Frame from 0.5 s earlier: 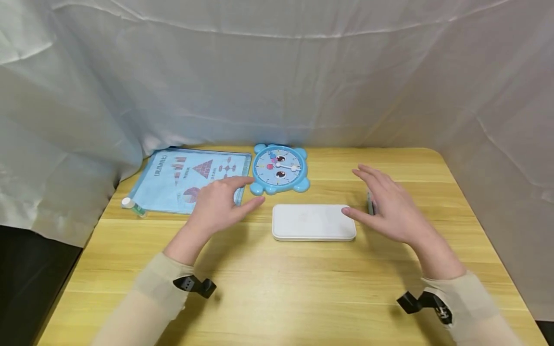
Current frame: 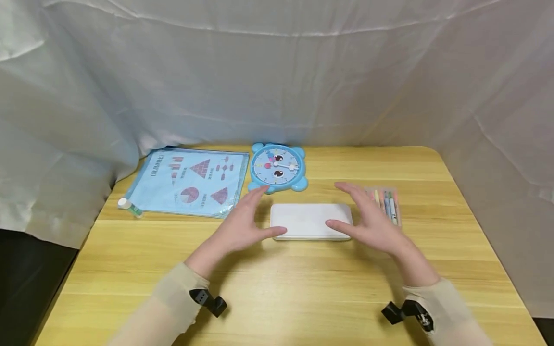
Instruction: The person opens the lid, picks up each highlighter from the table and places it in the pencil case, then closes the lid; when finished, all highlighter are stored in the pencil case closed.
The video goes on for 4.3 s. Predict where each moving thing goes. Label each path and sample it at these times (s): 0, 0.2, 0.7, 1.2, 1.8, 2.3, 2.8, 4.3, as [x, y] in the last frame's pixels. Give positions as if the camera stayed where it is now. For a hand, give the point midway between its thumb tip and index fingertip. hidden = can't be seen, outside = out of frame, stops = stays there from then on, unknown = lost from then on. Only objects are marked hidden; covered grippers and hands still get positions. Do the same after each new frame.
left hand: [279, 205] [284, 215] [287, 220] stops
right hand: [333, 203] [325, 210] [316, 220] [314, 222] [315, 221] [315, 222] [315, 221] [321, 213]

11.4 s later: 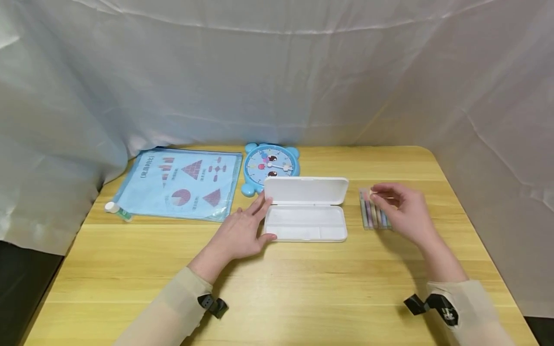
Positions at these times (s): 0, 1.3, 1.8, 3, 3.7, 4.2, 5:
green highlighter: [364, 210] [358, 207] [361, 197] [353, 178] [308, 200] [298, 214] [295, 221]
right hand: [373, 193] [362, 221] [369, 210] [362, 192] [322, 207] [312, 215] [309, 219]

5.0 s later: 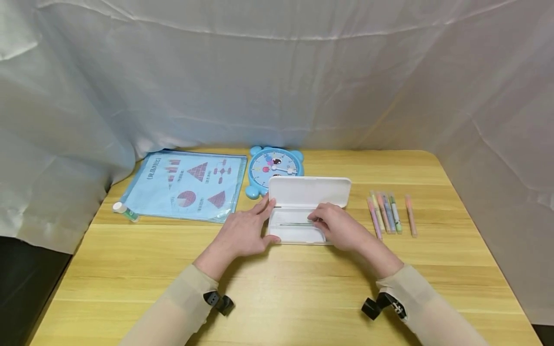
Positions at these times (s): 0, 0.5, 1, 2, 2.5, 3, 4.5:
pink and purple highlighter: [375, 218] [375, 218] [374, 217] [374, 214] [368, 215] [369, 204] [316, 201]
right hand: [313, 222] [320, 216] [357, 202] [378, 226] [373, 231] [376, 218] [328, 208]

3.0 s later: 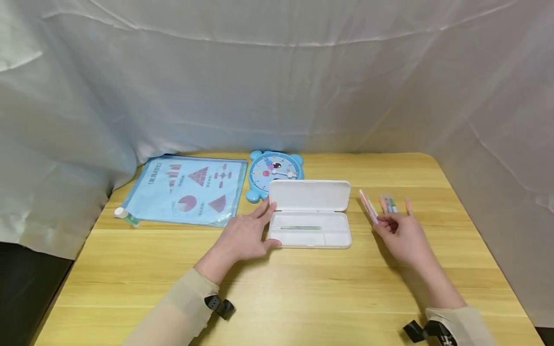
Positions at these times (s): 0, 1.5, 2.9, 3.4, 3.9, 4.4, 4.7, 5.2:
pink and purple highlighter: [369, 208] [316, 205] [299, 223] stops
right hand: [376, 222] [328, 212] [313, 221] [331, 211] [369, 204] [382, 223] [379, 228] [378, 228]

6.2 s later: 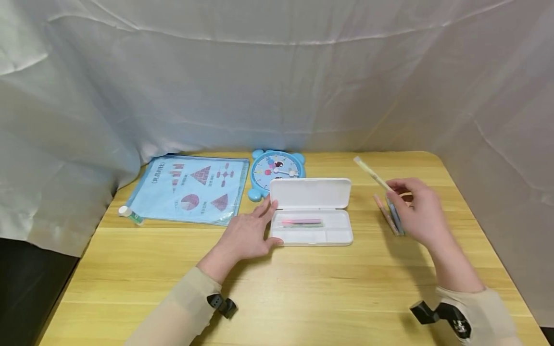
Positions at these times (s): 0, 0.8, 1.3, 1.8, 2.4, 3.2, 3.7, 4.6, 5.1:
yellow highlighter: [373, 175] [314, 198] [301, 213] [300, 217] stops
orange highlighter: [386, 215] [386, 215] [386, 215] [386, 215] [386, 215] [386, 215] [382, 212] [374, 211] [377, 191]
right hand: [388, 189] [330, 201] [318, 213] [317, 218] [321, 216] [382, 204] [393, 220] [387, 223] [388, 201]

